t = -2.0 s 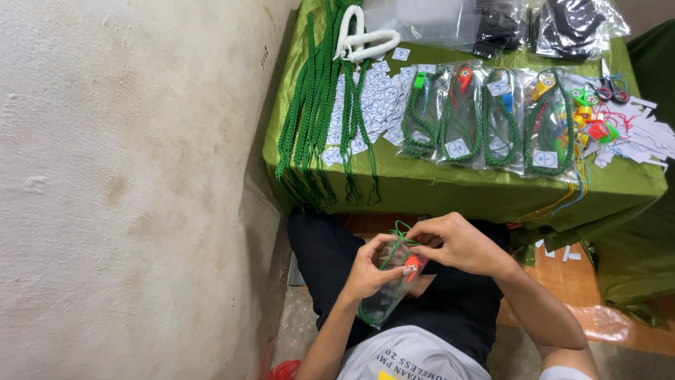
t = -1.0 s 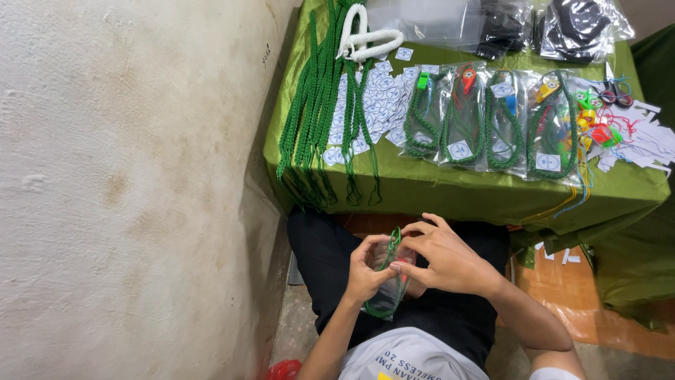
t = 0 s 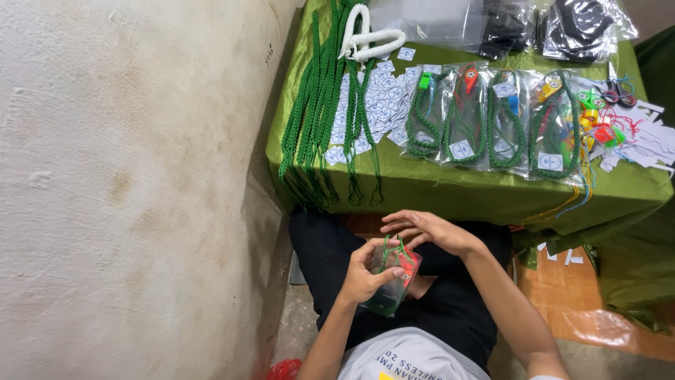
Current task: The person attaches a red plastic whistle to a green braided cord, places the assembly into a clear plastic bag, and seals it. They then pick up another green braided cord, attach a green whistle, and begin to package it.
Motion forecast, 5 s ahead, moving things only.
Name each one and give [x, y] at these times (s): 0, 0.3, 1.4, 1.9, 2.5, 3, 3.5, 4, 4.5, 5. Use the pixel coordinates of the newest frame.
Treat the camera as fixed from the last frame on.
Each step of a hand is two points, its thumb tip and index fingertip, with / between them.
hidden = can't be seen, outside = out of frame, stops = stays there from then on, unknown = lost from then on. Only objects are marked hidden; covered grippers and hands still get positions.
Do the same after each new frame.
clear plastic bag with green cord and red whistle: [391, 281] [392, 278] [389, 283] [386, 282] [396, 256] [399, 257] [399, 259] stops
left hand: [403, 271]/[398, 244] [402, 269]/[396, 242] [407, 267]/[401, 244] [404, 268]/[396, 246] [411, 273]/[403, 241] [408, 271]/[403, 261] stops
right hand: [413, 213]/[388, 220] [412, 221]/[398, 220] [411, 264]/[405, 264] [397, 264]/[399, 259] [398, 261]/[397, 258] [418, 243]/[411, 218] [403, 271]/[406, 245] [402, 270]/[408, 259] [402, 274]/[402, 250] [404, 282]/[406, 257]

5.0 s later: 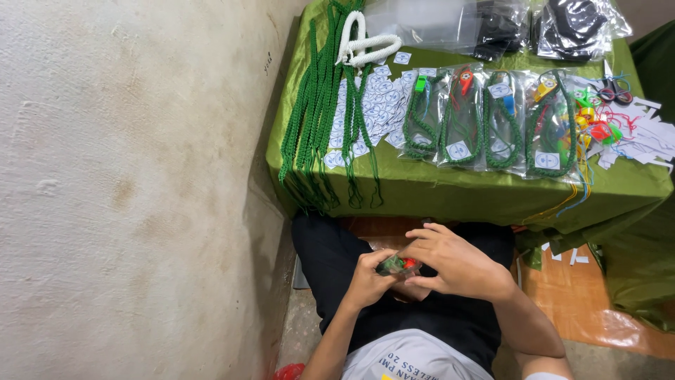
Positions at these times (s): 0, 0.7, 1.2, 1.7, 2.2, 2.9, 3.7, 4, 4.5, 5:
clear plastic bag with green cord and red whistle: [399, 265] [400, 263] [394, 268] [402, 274] [396, 273] [406, 260] [403, 262] [403, 282] stops
left hand: [409, 276]/[406, 261] [417, 282]/[410, 248] [411, 274]/[405, 254] [407, 255]/[408, 249] [397, 252]/[405, 252] [393, 251]/[397, 243] [399, 259]/[391, 239] [389, 251]/[372, 260] [400, 251]/[398, 239] [398, 254]/[394, 236]
right hand: [404, 282]/[405, 257] [413, 262]/[407, 261] [407, 263]/[403, 257] [413, 246]/[418, 233] [415, 254]/[422, 251] [423, 247]/[415, 250] [420, 249]/[414, 253] [425, 253]/[419, 254] [426, 246]/[420, 239] [422, 244]/[417, 235]

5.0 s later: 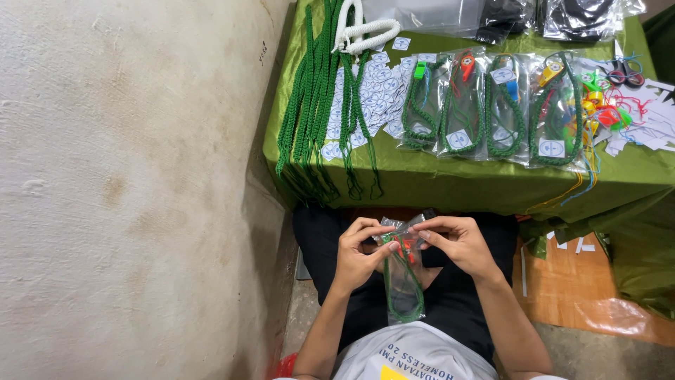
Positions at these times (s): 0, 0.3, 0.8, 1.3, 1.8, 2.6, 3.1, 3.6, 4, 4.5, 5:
clear plastic bag with green cord and red whistle: [404, 272] [401, 274] [400, 273] [413, 235] [412, 202] [376, 231] [384, 208] [373, 117] [380, 120] stops
left hand: [397, 243]/[392, 225] [392, 240]/[387, 228] [391, 235]/[387, 228] [389, 192]/[384, 185] [395, 186]/[380, 154] [383, 233]/[383, 210] [388, 208]/[389, 192] [370, 109]/[367, 87] [381, 115]/[381, 93] [382, 115]/[382, 92] [380, 118]/[380, 97]
right hand: [422, 233]/[416, 224] [413, 234]/[410, 219] [410, 226]/[407, 223] [414, 213]/[411, 198] [419, 199]/[418, 186] [397, 145]/[397, 137] [386, 102]/[397, 98] [390, 91]/[386, 89] [379, 93]/[381, 98] [381, 98]/[388, 105] [381, 99]/[389, 106]

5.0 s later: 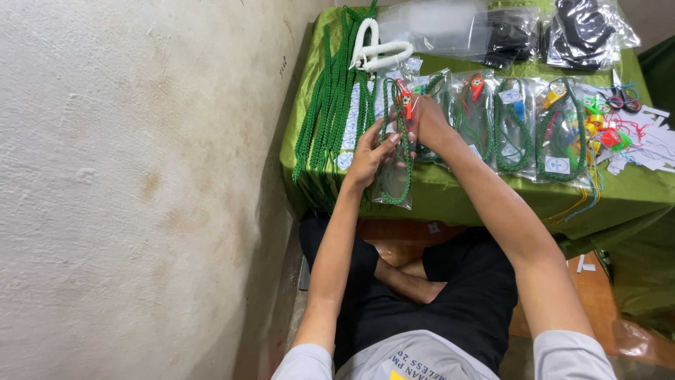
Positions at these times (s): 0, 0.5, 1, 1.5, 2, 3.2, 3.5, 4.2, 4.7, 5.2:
clear plastic bag with green cord and red whistle: [395, 141] [394, 141] [393, 141] [406, 151] [409, 151] [405, 150] [406, 150] [400, 175] [405, 183] [409, 187]
small white paper label: hidden hidden hidden [460, 52] [454, 54] [420, 108] [418, 115] [400, 164] [404, 220] [408, 223]
left hand: [395, 137]/[395, 117] [396, 136]/[396, 117] [397, 136]/[397, 113] [408, 155]/[412, 127] [410, 156]/[409, 127] [409, 153]/[411, 128] [405, 149]/[410, 127] [396, 136]/[390, 121] [400, 140]/[399, 125] [405, 144]/[403, 131]
right hand: [396, 118]/[404, 125] [405, 117]/[406, 118] [415, 91]/[420, 84] [458, 56]/[466, 36] [458, 58]/[467, 30] [420, 75]/[420, 95] [430, 85]/[435, 55] [420, 128]/[417, 123] [427, 133]/[427, 128] [433, 142]/[433, 132]

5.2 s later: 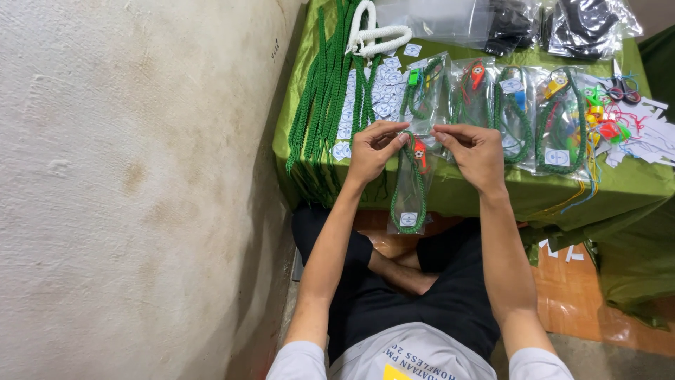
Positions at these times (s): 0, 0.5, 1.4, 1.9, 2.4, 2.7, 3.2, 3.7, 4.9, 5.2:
clear plastic bag with green cord and red whistle: [410, 182] [417, 180] [437, 197] [585, 146] [554, 126] [557, 121] [558, 130] stops
small white paper label: [408, 218] [413, 215] [436, 240] [581, 192] [548, 158] [551, 154] [553, 159] stops
clear plastic bag with green cord and green whistle: [424, 95] [424, 95] [424, 95] [431, 97] [435, 101] [438, 103] [436, 108] stops
left hand: [406, 136]/[406, 123] [408, 137]/[410, 134] [406, 133]/[410, 131] [438, 126]/[426, 107] [451, 141]/[442, 119] [451, 138]/[441, 116] [445, 137]/[435, 119] [442, 136]/[434, 121] [442, 141]/[435, 130] [442, 143]/[436, 131]
right hand: [437, 134]/[437, 125] [438, 134]/[437, 133] [426, 150]/[438, 137] [584, 95]/[591, 100] [561, 79]/[570, 91] [549, 82]/[569, 80] [541, 89]/[556, 67] [541, 91]/[549, 75] [524, 114]/[535, 93] [525, 114]/[541, 88]

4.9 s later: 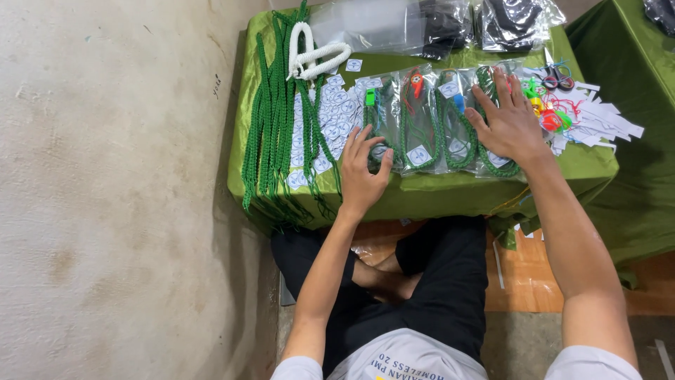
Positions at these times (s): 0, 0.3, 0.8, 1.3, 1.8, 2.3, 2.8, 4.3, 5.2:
green braided cord: hidden hidden hidden hidden hidden [260, 150] [259, 149] [408, 230] [410, 232]
left hand: [391, 153]/[383, 143] [392, 155]/[384, 144] [391, 151]/[384, 140] [390, 152]/[385, 143] [320, 108]/[317, 103] [272, 102]/[265, 104] [268, 97]/[264, 104] [421, 290]/[422, 274] [381, 234]/[376, 225]
right hand: [468, 111]/[477, 87] [469, 111]/[481, 82] [467, 111]/[487, 82] [481, 97]/[490, 72] [403, 259]/[392, 260] [383, 282]/[384, 281] [388, 277]/[388, 274] [412, 245]/[395, 228] [435, 242]/[421, 223]

